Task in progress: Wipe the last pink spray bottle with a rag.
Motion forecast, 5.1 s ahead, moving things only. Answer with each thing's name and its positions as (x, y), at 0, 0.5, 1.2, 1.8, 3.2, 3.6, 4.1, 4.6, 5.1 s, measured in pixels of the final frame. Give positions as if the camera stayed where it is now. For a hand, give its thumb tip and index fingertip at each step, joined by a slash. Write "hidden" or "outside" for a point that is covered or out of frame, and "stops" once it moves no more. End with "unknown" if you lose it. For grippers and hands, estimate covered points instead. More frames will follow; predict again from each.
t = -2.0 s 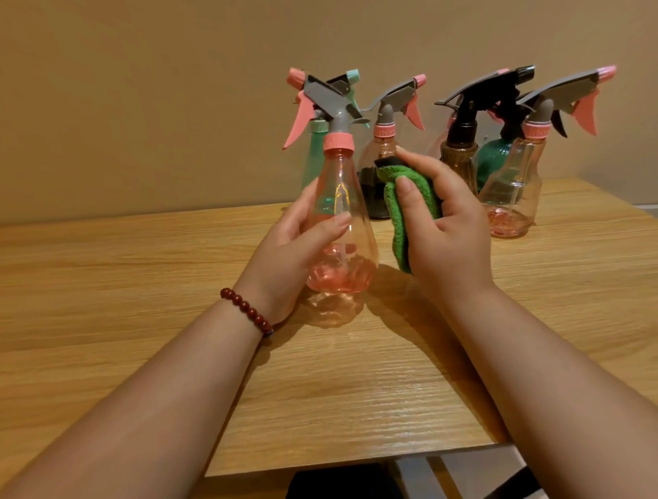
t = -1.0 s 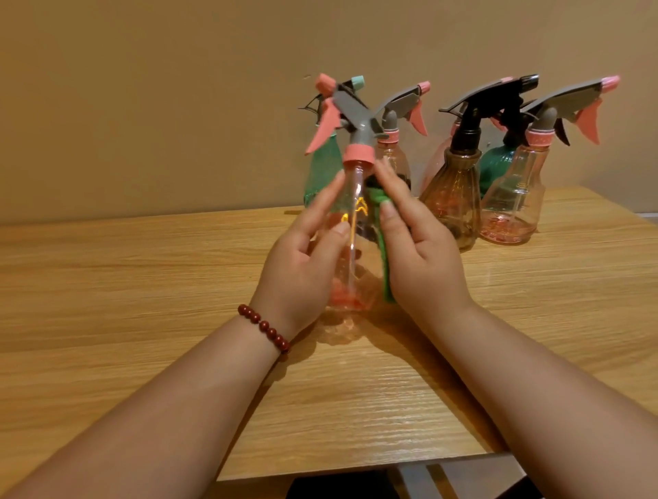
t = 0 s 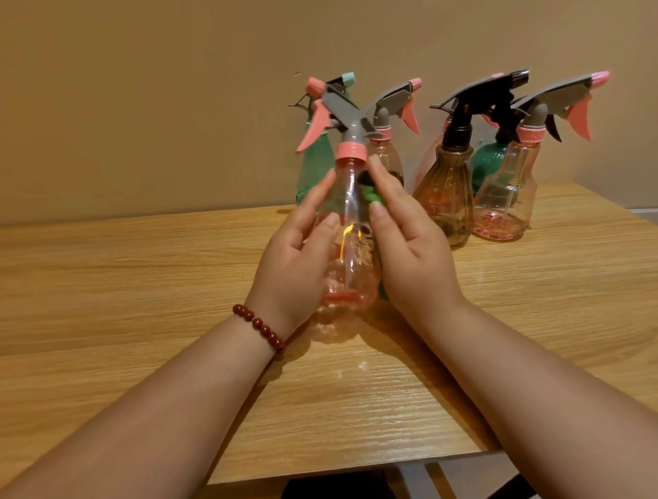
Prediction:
clear pink spray bottle with grey and pink trigger: (349, 208) (329, 196) (325, 196) (318, 192) (336, 192) (343, 194) (361, 197) (317, 180) (339, 184)
green rag with black edge: (372, 211) (352, 216) (366, 217) (360, 214) (365, 243) (372, 245) (394, 233) (350, 228) (384, 228)
left hand: (336, 213)/(342, 167) (326, 205)/(322, 157) (337, 201)/(313, 153) (315, 192)/(299, 146) (334, 216)/(339, 163) (338, 218)/(345, 166) (347, 211)/(346, 157) (318, 194)/(306, 146) (341, 200)/(334, 153)
right hand: (372, 206)/(366, 159) (357, 217)/(350, 167) (377, 204)/(371, 161) (373, 203)/(359, 166) (363, 211)/(359, 157) (369, 207)/(367, 156) (399, 191)/(389, 153) (356, 211)/(361, 157) (400, 195)/(388, 160)

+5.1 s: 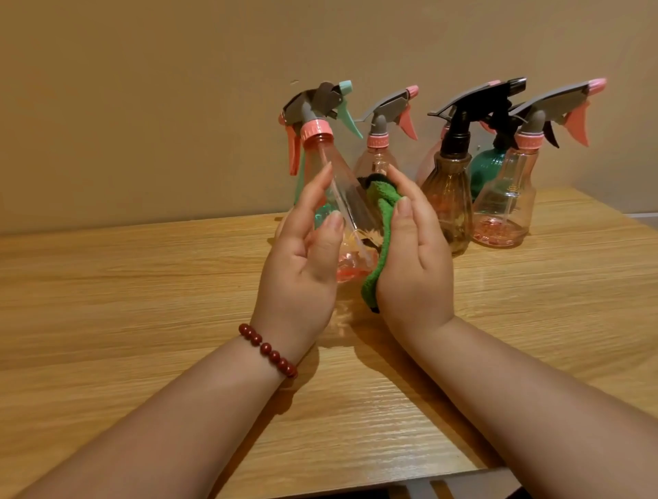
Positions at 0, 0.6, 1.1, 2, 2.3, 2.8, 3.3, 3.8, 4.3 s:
clear pink spray bottle with grey and pink trigger: (337, 192) (345, 190) (374, 217) (377, 220) (358, 215) (363, 214) (343, 198) (339, 194) (349, 189)
green rag with black edge: (383, 237) (386, 235) (397, 239) (402, 242) (386, 251) (386, 243) (382, 244) (370, 242) (389, 242)
left hand: (340, 209)/(331, 162) (344, 213)/(333, 155) (362, 245)/(365, 189) (366, 246)/(369, 194) (349, 236)/(357, 184) (379, 242)/(361, 178) (352, 223)/(329, 169) (337, 213)/(321, 170) (321, 208)/(332, 161)
right hand: (399, 204)/(387, 168) (402, 203)/(394, 161) (405, 193)/(400, 152) (408, 194)/(405, 155) (386, 205)/(386, 157) (395, 203)/(396, 156) (399, 206)/(387, 164) (383, 206)/(374, 166) (396, 202)/(384, 166)

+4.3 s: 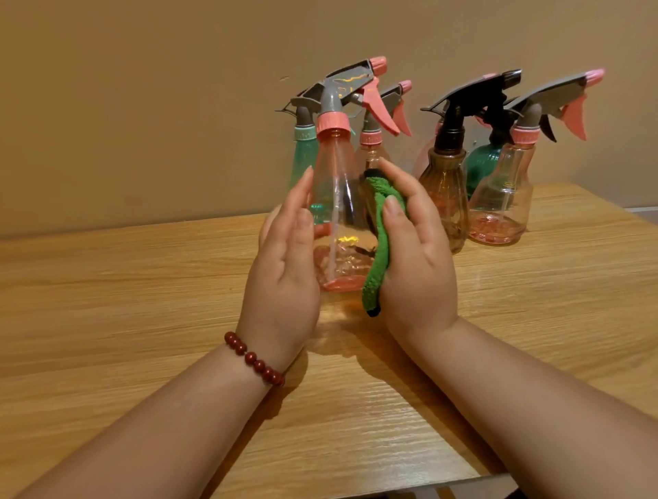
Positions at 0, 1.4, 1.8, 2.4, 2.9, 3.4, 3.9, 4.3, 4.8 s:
clear pink spray bottle with grey and pink trigger: (337, 188) (350, 191) (339, 190) (355, 201) (347, 200) (331, 183) (337, 196) (325, 187) (349, 198)
green rag with black edge: (380, 242) (390, 239) (359, 239) (381, 238) (374, 243) (361, 246) (357, 239) (346, 246) (375, 238)
left hand: (308, 208)/(319, 159) (327, 213)/(334, 160) (343, 221)/(325, 169) (346, 233)/(342, 180) (337, 229)/(335, 181) (323, 210)/(317, 176) (355, 227)/(332, 171) (331, 214)/(319, 170) (334, 223)/(331, 175)
right hand: (386, 200)/(375, 163) (388, 191)/(373, 164) (375, 204)/(371, 155) (393, 197)/(392, 150) (380, 202)/(383, 148) (372, 206)/(367, 158) (373, 209)/(365, 163) (360, 216)/(347, 173) (389, 200)/(381, 154)

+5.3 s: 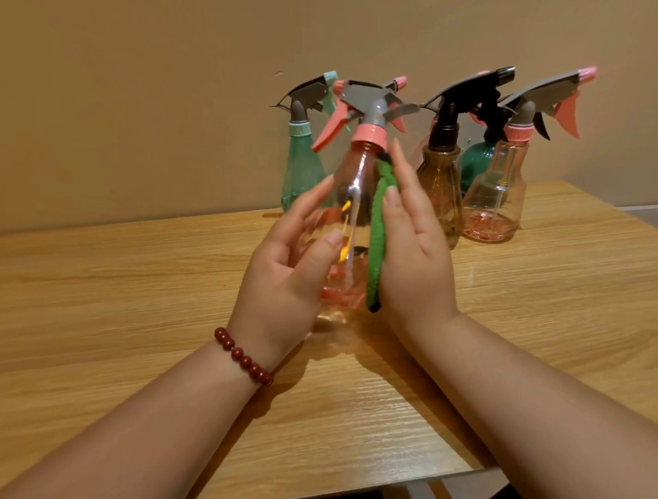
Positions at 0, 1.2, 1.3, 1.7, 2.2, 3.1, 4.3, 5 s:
clear pink spray bottle with grey and pink trigger: (353, 201) (327, 196) (323, 192) (331, 191) (328, 190) (307, 175) (325, 221) (337, 234)
green rag with black edge: (376, 233) (347, 245) (361, 241) (370, 244) (366, 242) (355, 235) (400, 297) (410, 306)
left hand: (349, 233)/(340, 176) (329, 228)/(322, 174) (322, 222)/(312, 165) (319, 217)/(314, 163) (325, 210)/(315, 164) (311, 202)/(282, 144) (345, 239)/(298, 201) (373, 257)/(301, 195)
right hand: (386, 191)/(385, 141) (361, 207)/(360, 158) (371, 202)/(365, 158) (382, 199)/(370, 160) (381, 197)/(373, 156) (379, 189)/(371, 159) (441, 229)/(409, 199) (454, 250)/(421, 210)

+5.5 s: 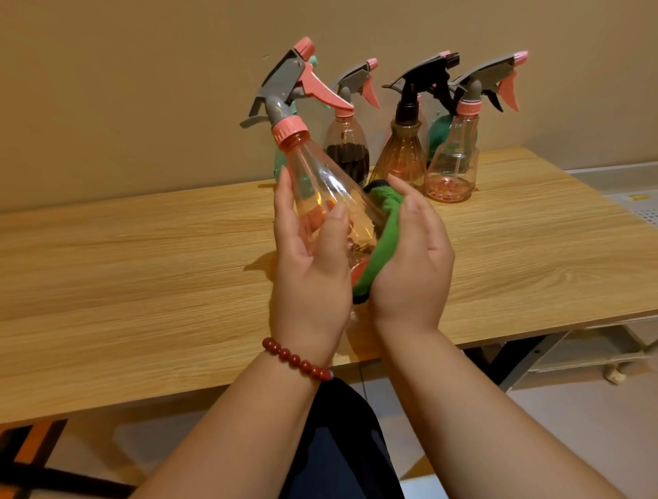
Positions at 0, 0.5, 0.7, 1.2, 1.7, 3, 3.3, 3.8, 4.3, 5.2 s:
clear pink spray bottle with grey and pink trigger: (323, 185) (317, 201) (311, 198) (292, 224) (259, 255) (267, 259) stops
green rag with black edge: (383, 239) (388, 237) (383, 230) (361, 237) (354, 258) (338, 281) (335, 281) (344, 297) (345, 304) (346, 306)
left hand: (345, 204)/(292, 159) (327, 197)/(282, 174) (301, 201)/(267, 160) (326, 202)/(328, 180) (295, 219)/(286, 229) (297, 216)/(305, 208) stops
right hand: (409, 200)/(387, 179) (409, 195)/(384, 181) (351, 219)/(369, 180) (350, 205)/(349, 188) (364, 204)/(352, 202) (331, 248)/(326, 224) (334, 254)/(321, 223) (343, 272)/(319, 242) (344, 271)/(323, 245) (345, 277)/(321, 250)

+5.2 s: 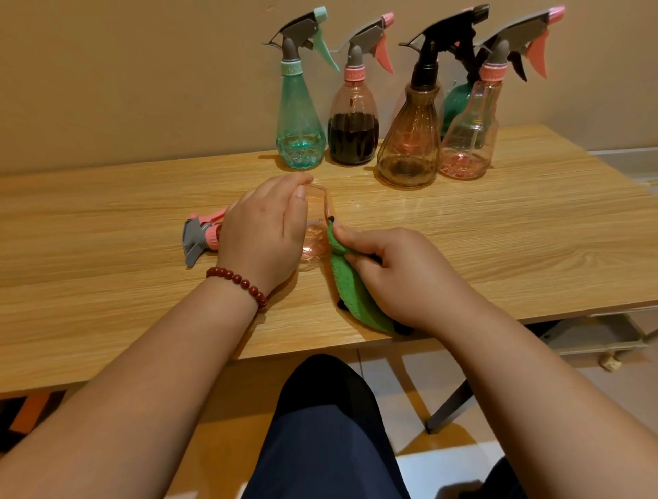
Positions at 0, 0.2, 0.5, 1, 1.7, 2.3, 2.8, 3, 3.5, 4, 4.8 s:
clear pink spray bottle with grey and pink trigger: (267, 233) (266, 232) (265, 232) (277, 230) (320, 152) (279, 125) (298, 135) (305, 131) (311, 130) stops
green rag with black edge: (353, 283) (346, 258) (341, 249) (386, 229) (386, 229) (386, 229) (387, 247) (389, 244) (385, 231) (380, 214) (461, 197)
left hand: (296, 184)/(307, 175) (295, 185)/(306, 174) (296, 186)/(307, 176) (296, 189)/(313, 177) (296, 154)/(303, 190) (304, 122)/(275, 99) (311, 138)/(283, 109) (317, 137)/(290, 109) (318, 169)/(302, 147) (336, 208)/(335, 199) (378, 211)/(374, 193)
right hand: (351, 253)/(326, 223) (342, 224)/(326, 196) (339, 212)/(325, 184) (319, 228)/(325, 172) (344, 183)/(381, 126) (349, 226)/(366, 169) (363, 216)/(348, 199) (364, 216)/(350, 201) (364, 224)/(354, 197) (364, 229)/(347, 210) (475, 253)/(445, 217)

